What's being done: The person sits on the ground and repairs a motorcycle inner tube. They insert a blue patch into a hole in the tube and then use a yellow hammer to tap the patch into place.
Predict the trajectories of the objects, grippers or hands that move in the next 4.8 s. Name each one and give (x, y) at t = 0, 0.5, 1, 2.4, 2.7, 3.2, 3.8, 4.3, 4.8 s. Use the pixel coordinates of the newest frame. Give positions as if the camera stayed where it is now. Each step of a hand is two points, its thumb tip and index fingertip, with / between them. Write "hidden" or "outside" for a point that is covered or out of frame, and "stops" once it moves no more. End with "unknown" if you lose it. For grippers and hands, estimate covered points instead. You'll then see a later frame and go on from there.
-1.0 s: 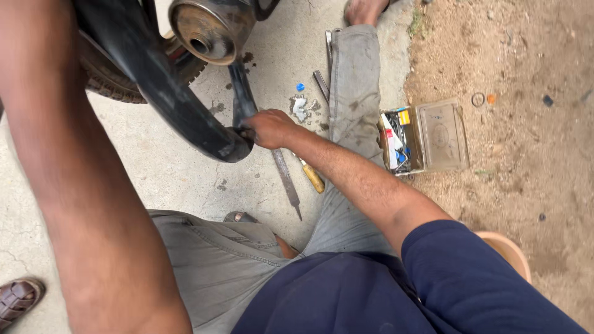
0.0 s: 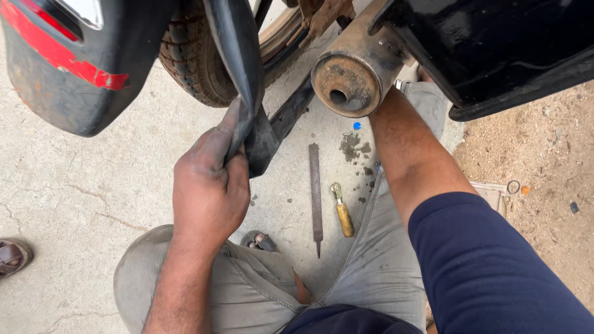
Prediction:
black rubber inner tube: (249, 107) (260, 109) (245, 202) (254, 213) (261, 208) (266, 207) (283, 181) (287, 198) (285, 196)
left hand: (234, 154)/(242, 99) (231, 158)/(242, 92) outside (252, 229)/(255, 200) (285, 255)/(293, 241) (321, 256)/(316, 245) (259, 185)/(278, 177) (266, 202)/(287, 197) (269, 201)/(288, 202)
right hand: (322, 37)/(322, 33) (316, 88)/(324, 93) (315, 245)/(316, 244) (339, 177)/(331, 170) (305, 140)/(275, 114) (235, 174)/(259, 167) (370, 195)/(387, 180) (325, 228)/(323, 217) (314, 219)/(317, 215)

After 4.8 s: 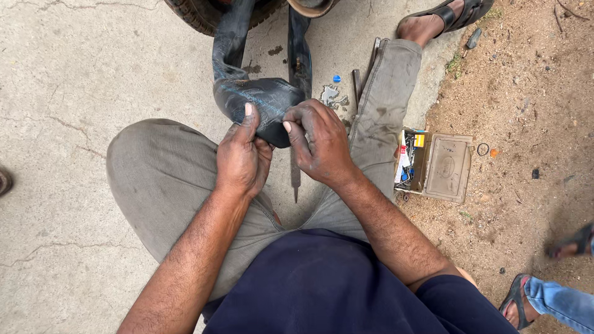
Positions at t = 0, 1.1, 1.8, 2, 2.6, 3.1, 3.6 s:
black rubber inner tube: (260, 104) (286, 102) (266, 107) (265, 108) (266, 106) (260, 107) (254, 97)
flat metal file: (295, 167) (295, 167) (295, 167) (295, 167) (295, 167) (300, 143) (336, 138)
left hand: (245, 109)/(264, 117) (239, 112)/(260, 109) (229, 109)/(255, 108) (231, 104)/(258, 106) (227, 101)/(252, 99) (225, 112)/(248, 107) (261, 130)/(246, 93)
right hand: (286, 124)/(289, 120) (208, 120)/(198, 67) (354, 67)/(360, 52) (363, 130)/(373, 119) (294, 154)/(297, 154) (285, 165)/(307, 153) (331, 154)/(329, 153)

